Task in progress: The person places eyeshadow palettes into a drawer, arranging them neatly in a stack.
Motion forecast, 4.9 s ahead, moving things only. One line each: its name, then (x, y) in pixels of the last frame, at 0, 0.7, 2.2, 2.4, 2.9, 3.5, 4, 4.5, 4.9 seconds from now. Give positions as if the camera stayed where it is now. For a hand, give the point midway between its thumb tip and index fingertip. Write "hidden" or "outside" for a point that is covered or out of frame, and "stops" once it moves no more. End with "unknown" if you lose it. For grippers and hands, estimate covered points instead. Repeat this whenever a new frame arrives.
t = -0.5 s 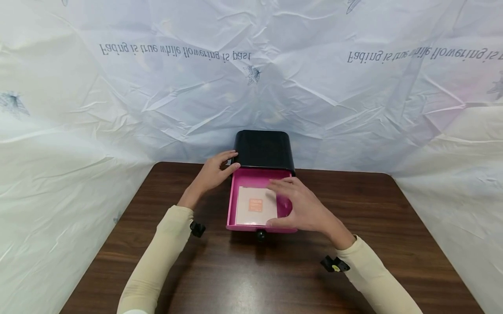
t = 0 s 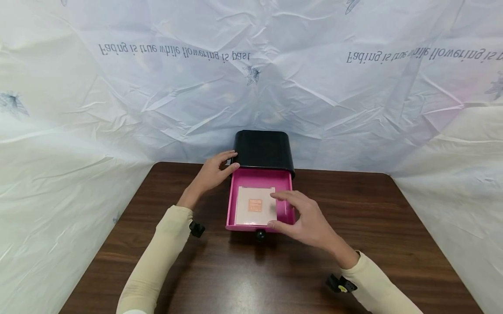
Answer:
pink drawer with black knob: (261, 201) (261, 201) (261, 201) (262, 202) (262, 200) (262, 191) (261, 185) (262, 182) (262, 180)
right hand: (271, 212) (268, 241) (260, 243) (260, 242) (260, 239) (260, 220) (260, 205) (261, 199) (260, 193)

